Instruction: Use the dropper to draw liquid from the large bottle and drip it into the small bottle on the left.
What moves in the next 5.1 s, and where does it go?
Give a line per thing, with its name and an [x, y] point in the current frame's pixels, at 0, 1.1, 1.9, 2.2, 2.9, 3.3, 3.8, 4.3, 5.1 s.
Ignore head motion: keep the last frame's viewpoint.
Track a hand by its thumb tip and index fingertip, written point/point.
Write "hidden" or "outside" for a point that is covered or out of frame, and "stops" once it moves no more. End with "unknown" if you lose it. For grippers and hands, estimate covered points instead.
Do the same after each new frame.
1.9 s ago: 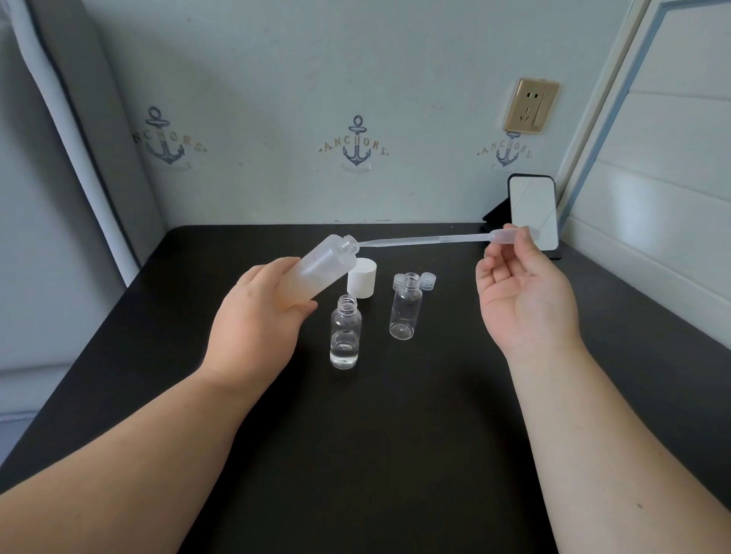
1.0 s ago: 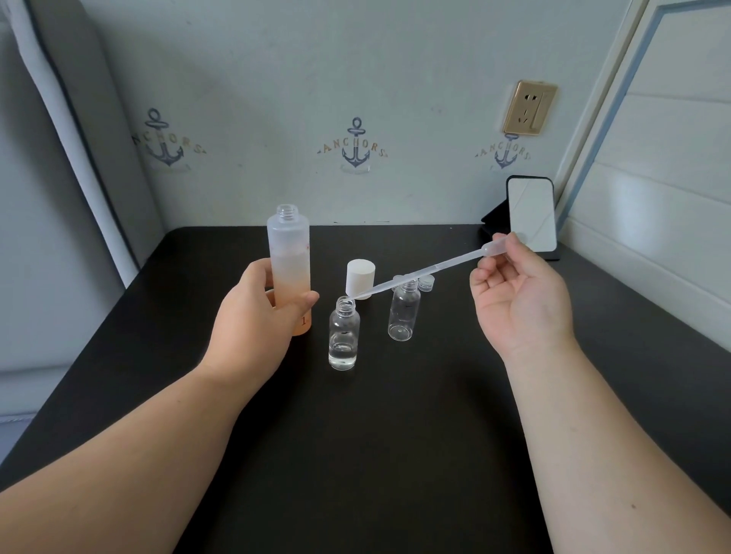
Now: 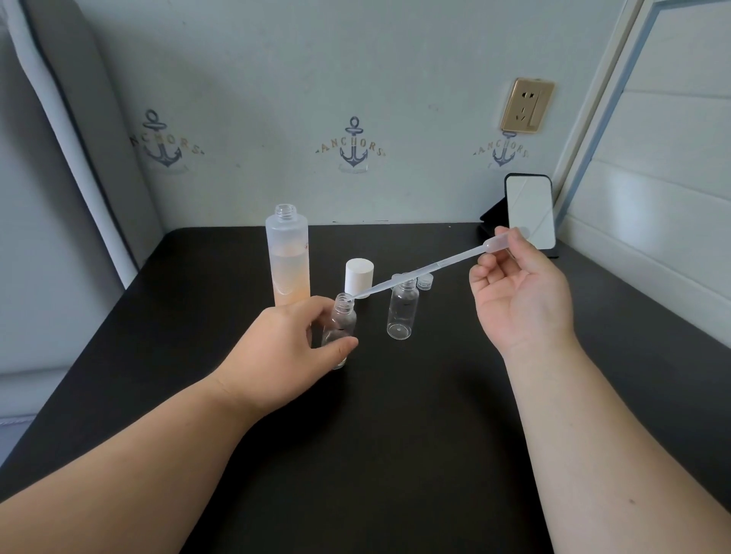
large frosted bottle with orange base: [290, 270] [290, 270] [290, 270] [290, 270] [290, 270] [289, 269] [299, 271] [304, 273] [321, 285]
plastic dropper: [439, 265] [426, 272] [428, 270] [436, 266] [436, 254] [431, 252] [424, 234] [433, 236] [413, 256]
left hand: [352, 341]/[341, 333] [350, 343]/[352, 316] [350, 341]/[353, 316] [352, 339]/[350, 319] [301, 276]/[304, 286] [308, 286]/[275, 250] [312, 296]/[304, 264] [310, 299]/[306, 263] [310, 309]/[306, 267]
right hand: [501, 236]/[492, 231] [484, 239]/[482, 237] [485, 238]/[486, 236] [497, 234]/[491, 232] [503, 235]/[494, 232] [500, 235]/[491, 233] [499, 231]/[490, 231] [502, 231]/[491, 231] [461, 241]/[459, 240]

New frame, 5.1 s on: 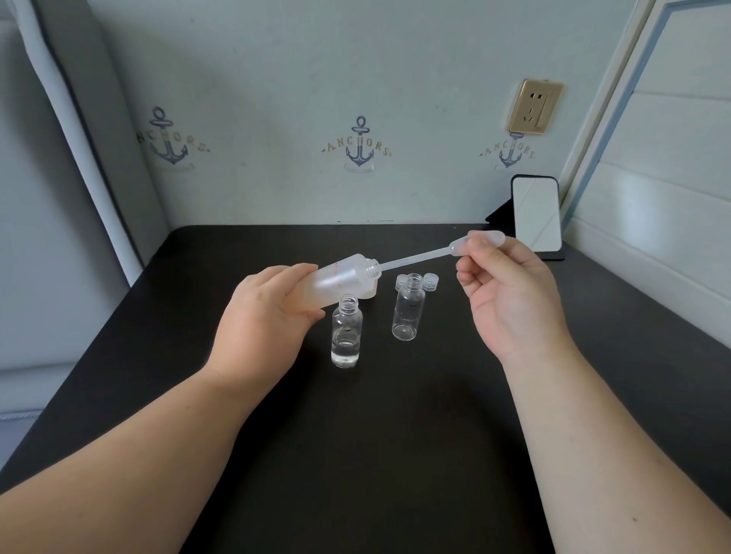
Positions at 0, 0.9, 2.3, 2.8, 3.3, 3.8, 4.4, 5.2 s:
large frosted bottle with orange base: [327, 286] [327, 285] [300, 268] stops
plastic dropper: [420, 257] [409, 260] [447, 247] [444, 265] [443, 266] [445, 266] [436, 274] [434, 274]
left hand: [315, 309]/[311, 266] [316, 309]/[311, 265] [315, 289]/[295, 265] [316, 284]/[280, 254] [359, 326]/[348, 307] [354, 338]/[353, 320] stops
right hand: [469, 243]/[468, 242] [459, 247]/[451, 244] [515, 235]/[512, 240] [507, 240]/[503, 239] [503, 240]/[502, 241] [505, 237]/[505, 239] [494, 241]/[494, 241] [490, 242]/[493, 240]

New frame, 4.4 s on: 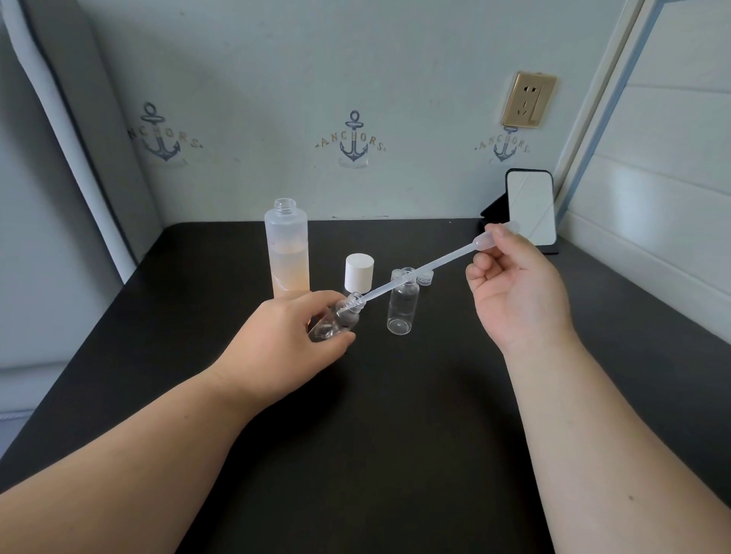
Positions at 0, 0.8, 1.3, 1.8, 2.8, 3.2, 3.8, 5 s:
large frosted bottle with orange base: [289, 264] [289, 264] [289, 264] [289, 264] [307, 267] [309, 267] [316, 278] [324, 281]
plastic dropper: [429, 267] [428, 268] [438, 256] [438, 248] [431, 223] [438, 229] [436, 241] [394, 260]
left hand: [347, 337]/[353, 313] [349, 336]/[351, 313] [349, 332]/[343, 318] [319, 285]/[319, 287] [316, 295]/[305, 266] [313, 295]/[305, 268] [308, 302]/[309, 268] [314, 302]/[312, 266]
right hand: [487, 233]/[487, 234] [483, 235]/[486, 233] [498, 230]/[499, 232] [506, 230]/[498, 228] [504, 221]/[500, 224] [507, 224]/[502, 224] [493, 227]/[497, 228] [432, 247]/[429, 245]

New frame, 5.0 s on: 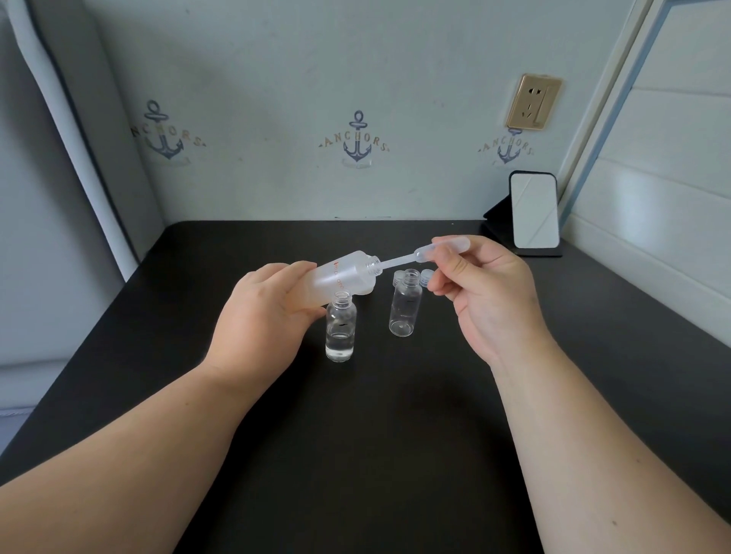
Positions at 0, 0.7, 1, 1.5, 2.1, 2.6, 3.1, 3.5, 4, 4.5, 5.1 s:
large frosted bottle with orange base: [327, 282] [322, 282] [317, 277] [302, 264] [291, 265] stops
plastic dropper: [397, 262] [416, 250] [433, 241] [447, 229] [441, 254] [439, 260] [441, 259] [442, 264] [436, 264] stops
left hand: [316, 303]/[315, 266] [315, 303]/[310, 263] [309, 301]/[307, 265] [305, 289]/[299, 266] [311, 283]/[288, 259] [284, 269]/[282, 256] [357, 336]/[342, 325] [351, 336]/[357, 312] stops
right hand: [436, 249]/[433, 247] [472, 235]/[462, 237] [493, 229]/[485, 235] [523, 228]/[511, 231] [509, 232]/[502, 232] [503, 234]/[497, 232] [505, 232]/[500, 234] [504, 230]/[500, 234] [495, 234]/[496, 238] stops

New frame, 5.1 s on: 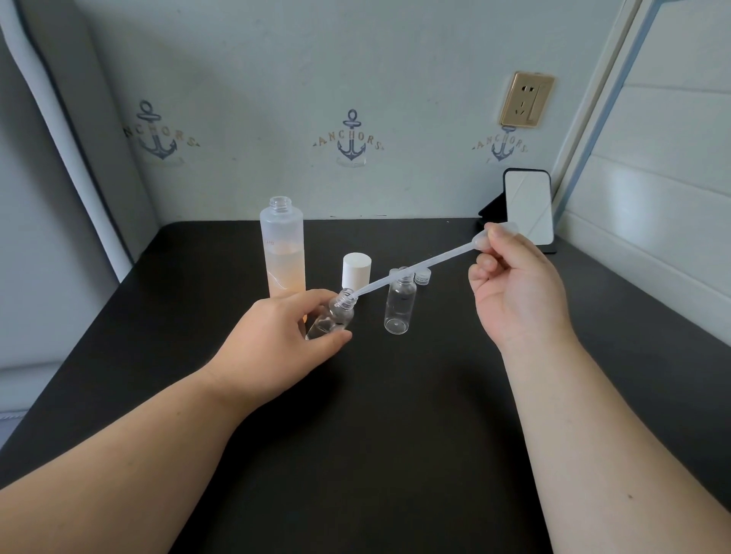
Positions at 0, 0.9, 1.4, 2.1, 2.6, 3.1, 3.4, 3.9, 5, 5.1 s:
large frosted bottle with orange base: [284, 262] [284, 262] [284, 262] [307, 267] [307, 273] [319, 279] [322, 279] [318, 278] [295, 260] [291, 260]
plastic dropper: [428, 263] [431, 249] [425, 248] [432, 226] [434, 237] [401, 252] [392, 257] [402, 249] [431, 236] [428, 243]
left hand: [348, 333]/[350, 311] [308, 276]/[312, 285] [309, 284]/[284, 258] [312, 296]/[302, 277] [299, 297]/[297, 266] [307, 301]/[309, 270] [308, 302]/[307, 267] [308, 302]/[305, 266] [304, 286]/[289, 269] [304, 285]/[288, 271]
right hand: [484, 232]/[486, 230] [501, 227]/[492, 226] [494, 231]/[487, 228] [503, 221]/[494, 224] [496, 225]/[497, 228] [444, 242]/[445, 239] [431, 248]/[429, 241] [452, 238]/[443, 237] [502, 227]/[498, 226] [498, 227]/[495, 229]

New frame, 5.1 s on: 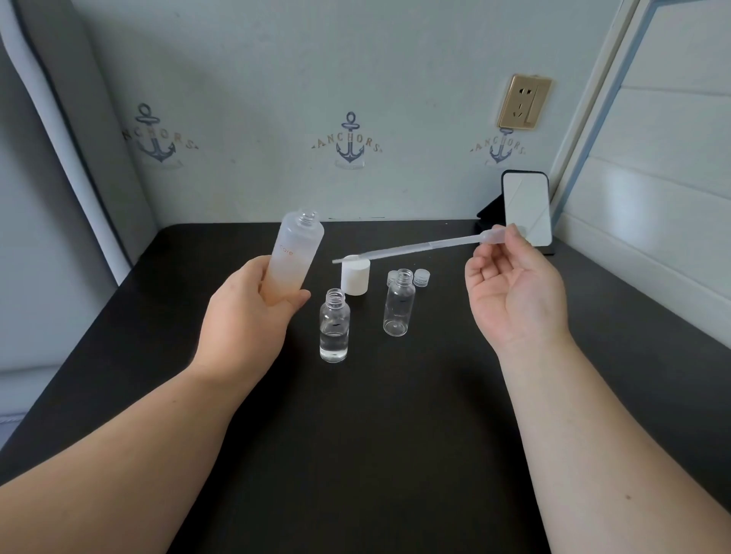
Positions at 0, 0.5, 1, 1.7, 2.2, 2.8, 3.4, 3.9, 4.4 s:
plastic dropper: [427, 246] [430, 260] [430, 259] [432, 259] [431, 263] [430, 264] [433, 254] [428, 247] [428, 225]
left hand: [303, 287]/[287, 273] [303, 283]/[279, 266] [274, 271]/[254, 246] [347, 330]/[332, 321] [344, 332]/[342, 312] [344, 333]/[340, 313] [343, 317]/[335, 302] [304, 283]/[284, 263] [307, 292]/[296, 266]

